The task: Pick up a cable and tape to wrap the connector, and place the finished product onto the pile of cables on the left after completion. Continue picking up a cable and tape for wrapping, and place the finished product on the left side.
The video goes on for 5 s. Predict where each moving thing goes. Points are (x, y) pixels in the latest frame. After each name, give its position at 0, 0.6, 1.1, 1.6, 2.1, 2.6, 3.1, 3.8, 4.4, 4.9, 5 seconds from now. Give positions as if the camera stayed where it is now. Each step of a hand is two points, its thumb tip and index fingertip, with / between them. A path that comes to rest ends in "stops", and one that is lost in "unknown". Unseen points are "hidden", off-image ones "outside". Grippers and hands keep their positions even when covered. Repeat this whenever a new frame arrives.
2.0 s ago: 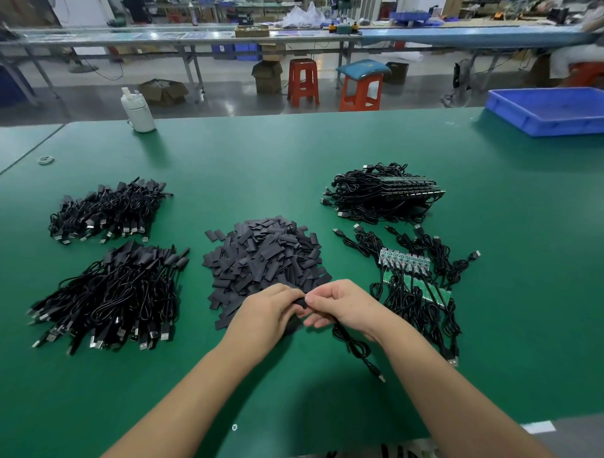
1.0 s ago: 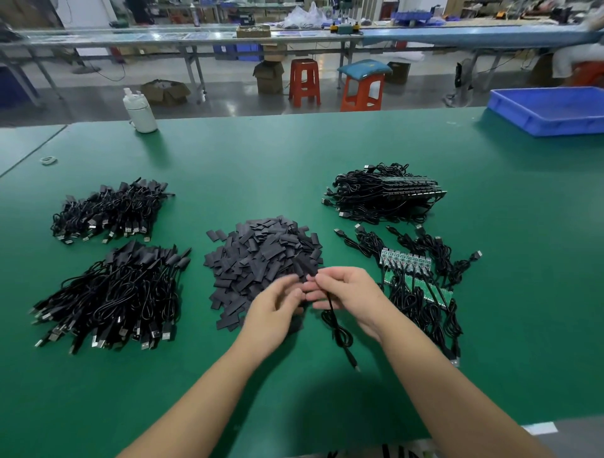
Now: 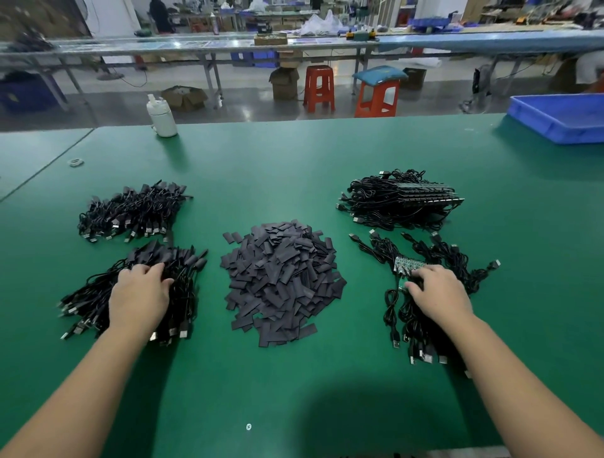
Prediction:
black coiled USB cable: (179, 304) (204, 304) (202, 299) (201, 293) stops
black coiled USB cable: (391, 307) (391, 307) (394, 322) (394, 321) (397, 328) (389, 323) (377, 335) (344, 335) stops
circuit board strip with attached black cables: (421, 314) (420, 314) (425, 324) (424, 324) (421, 326) (419, 326) (416, 314) stops
flat black wrapping sleeve: hidden hidden hidden hidden hidden hidden hidden (279, 289) (290, 297) (297, 303) (299, 305)
left hand: (166, 279)/(155, 273) (206, 283)/(196, 261) (196, 291)/(199, 268) (330, 297)/(339, 282) (388, 273)/(391, 278) (377, 266)/(375, 274) (306, 274)/(310, 276) (275, 287)/(284, 289) (292, 301)/(299, 294) (297, 306)/(304, 297) (298, 308)/(305, 298)
right hand: (406, 280)/(415, 270) (406, 278)/(408, 284) (416, 274)/(411, 276) (396, 270)/(397, 264) (395, 266)/(389, 268) (408, 266)/(404, 253) (336, 285)/(328, 292) (324, 310)/(318, 308) stops

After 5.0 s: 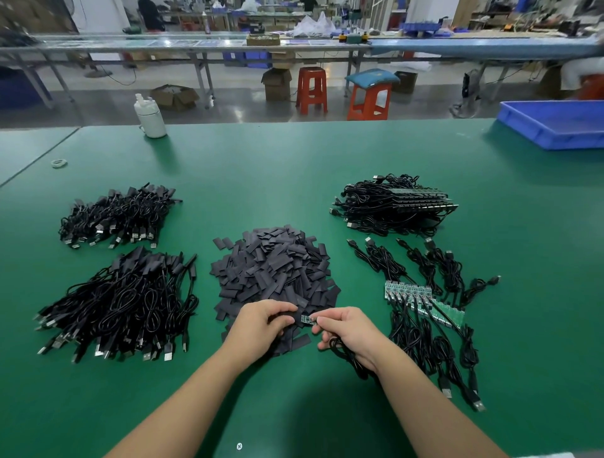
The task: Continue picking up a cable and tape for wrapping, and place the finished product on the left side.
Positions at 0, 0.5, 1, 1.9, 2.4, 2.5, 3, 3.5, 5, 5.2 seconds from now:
black coiled USB cable: (343, 349) (342, 351) (343, 351) (342, 352) (341, 353) (341, 348) (278, 339) (181, 325) hidden hidden
circuit board strip with attached black cables: (412, 325) (412, 325) (412, 325) (412, 325) (412, 325) (412, 325) (412, 325) (410, 338) (417, 346) (418, 344)
flat black wrapping sleeve: (293, 315) (303, 321) (308, 321) (315, 325) hidden hidden hidden hidden hidden hidden
left hand: (291, 319)/(299, 309) (302, 324)/(306, 312) (306, 321)/(312, 313) (303, 325)/(318, 310) (306, 330)/(320, 305) (314, 322)/(322, 279) (283, 290)/(282, 301) (187, 300)/(167, 287) (391, 288)/(386, 282) (386, 284)/(384, 287)
right hand: (317, 322)/(309, 321) (316, 324)/(308, 322) (315, 324)/(310, 323) (320, 327)/(308, 319) (321, 328)/(305, 316) (318, 320)/(306, 309) (309, 272)/(304, 264) (394, 289)/(398, 274) (394, 280)/(389, 283) (394, 276)/(390, 282)

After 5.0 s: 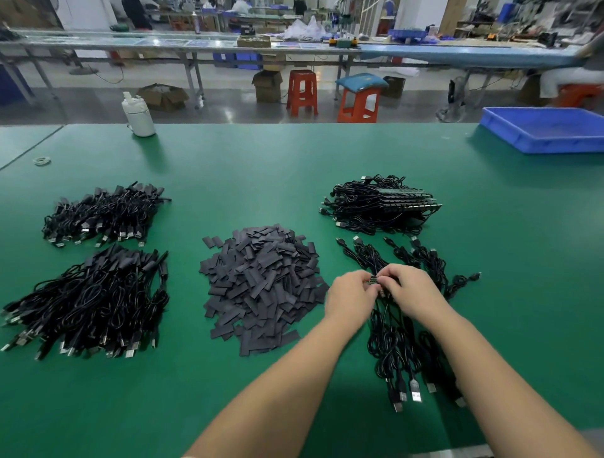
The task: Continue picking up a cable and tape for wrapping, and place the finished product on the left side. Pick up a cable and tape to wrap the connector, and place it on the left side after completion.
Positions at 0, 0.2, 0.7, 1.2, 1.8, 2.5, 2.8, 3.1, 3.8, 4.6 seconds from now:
black coiled USB cable: (377, 335) (377, 335) (369, 326) (365, 341) (359, 295) (366, 350) (366, 348) (339, 336) (335, 340) (336, 344)
flat black wrapping sleeve: hidden hidden hidden hidden hidden (257, 309) (256, 308) (262, 301) (275, 300) (279, 305)
left hand: (377, 284)/(372, 278) (372, 280)/(370, 283) (353, 277)/(350, 285) (328, 277)/(330, 276) (283, 340)/(280, 325) (246, 303)/(259, 300) (252, 311)/(258, 305) (250, 300)/(261, 296) (276, 308)/(277, 294) (278, 312)/(282, 296)
right hand: (380, 276)/(376, 279) (380, 273)/(376, 278) (400, 274)/(396, 269) (330, 282)/(321, 289) (366, 251)/(357, 252) (337, 311)/(337, 317) (351, 314)/(356, 322) (302, 290)/(295, 299) (297, 297)/(296, 312) (296, 304)/(293, 320)

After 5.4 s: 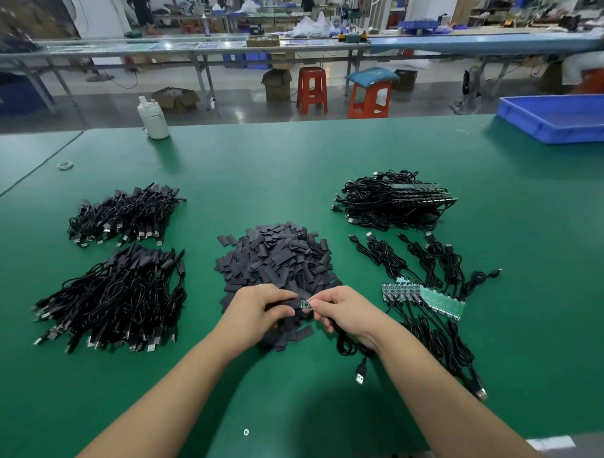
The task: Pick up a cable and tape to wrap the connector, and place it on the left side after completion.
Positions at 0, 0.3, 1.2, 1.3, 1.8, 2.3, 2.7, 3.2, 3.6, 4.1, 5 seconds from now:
black coiled USB cable: (346, 342) (348, 342) (342, 335) (342, 335) (339, 336) (331, 333) (326, 331) (315, 306) (237, 313) (177, 308) (187, 297)
black coiled USB cable: (367, 350) (367, 350) (367, 350) (367, 350) (367, 350) (367, 350) (367, 350) (367, 350) (367, 350) (367, 350) (397, 336)
circuit board strip with attached black cables: (417, 321) (417, 321) (417, 321) (417, 321) (417, 321) (417, 321) (417, 321) (417, 321) (417, 321) (418, 332) (427, 336)
flat black wrapping sleeve: (293, 303) (294, 304) (303, 310) (304, 310) (307, 314) (307, 311) (307, 311) (315, 253) hidden hidden (209, 272)
left hand: (294, 310)/(298, 294) (294, 311)/(298, 296) (304, 311)/(308, 304) (303, 311)/(310, 304) (310, 317)/(314, 313) (300, 313)/(304, 304) (291, 320)/(304, 301) (317, 300)/(324, 300) (241, 278)/(236, 279) (171, 291)/(154, 280) (385, 301)/(376, 284)
right hand: (311, 303)/(304, 309) (311, 303)/(304, 314) (311, 307)/(303, 314) (311, 308)/(305, 314) (313, 311)/(306, 294) (316, 307)/(303, 293) (318, 305)/(301, 297) (315, 273)/(313, 261) (358, 271)/(355, 260) (398, 281)/(404, 268) (403, 293)/(409, 285)

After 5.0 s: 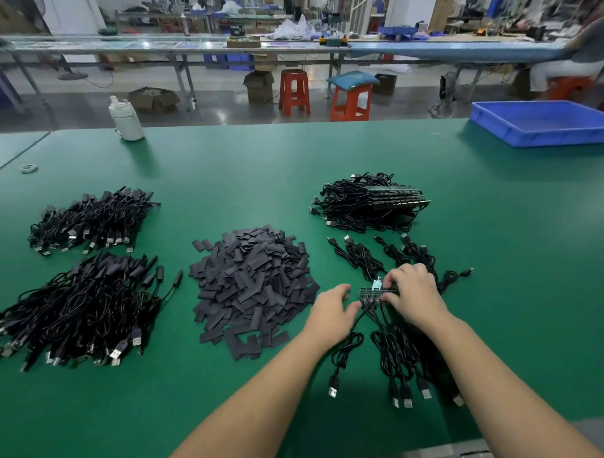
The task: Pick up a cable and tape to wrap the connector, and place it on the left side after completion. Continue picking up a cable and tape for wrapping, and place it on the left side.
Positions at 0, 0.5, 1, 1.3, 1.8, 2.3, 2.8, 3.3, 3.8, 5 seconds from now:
black coiled USB cable: (346, 347) (371, 336) (381, 305) (403, 277) (359, 269) (375, 272) (378, 268) (343, 311) (325, 315) (310, 360)
circuit board strip with attached black cables: (396, 338) (400, 334) (385, 293) (396, 272) (389, 269) (399, 260) (404, 225) (414, 282) (389, 293) (390, 297)
left hand: (361, 303)/(352, 286) (369, 279)/(370, 282) (373, 253)/(368, 253) (378, 230)/(370, 236) (345, 208)/(340, 215) (351, 237)/(345, 238) (341, 253)/(337, 252) (326, 234)/(320, 239) (321, 257)/(315, 255) (247, 324)/(240, 322)
right hand: (378, 294)/(384, 287) (371, 274)/(372, 280) (377, 248)/(373, 251) (382, 226)/(377, 231) (385, 217)/(377, 227) (402, 204)/(393, 209) (467, 152)/(458, 152) (402, 206)/(391, 211) (345, 244)/(344, 238) (295, 320)/(290, 313)

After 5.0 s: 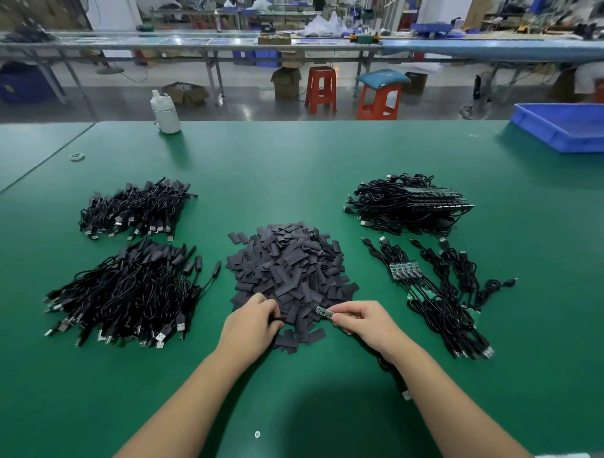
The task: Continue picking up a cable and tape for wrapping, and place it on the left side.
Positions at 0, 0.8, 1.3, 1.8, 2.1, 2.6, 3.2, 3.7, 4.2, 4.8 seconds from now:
flat black wrapping sleeve: (279, 319) (296, 303) (317, 310) (318, 310) (318, 311) (319, 317) (329, 317) (332, 317) stops
left hand: (283, 318)/(277, 317) (297, 303)/(301, 291) (314, 312)/(320, 300) (316, 314)/(321, 302) (318, 314)/(321, 297) (320, 317)/(326, 305) (333, 316)/(334, 307) (334, 318)/(337, 314) (338, 320)/(339, 313) (320, 316)/(325, 306)

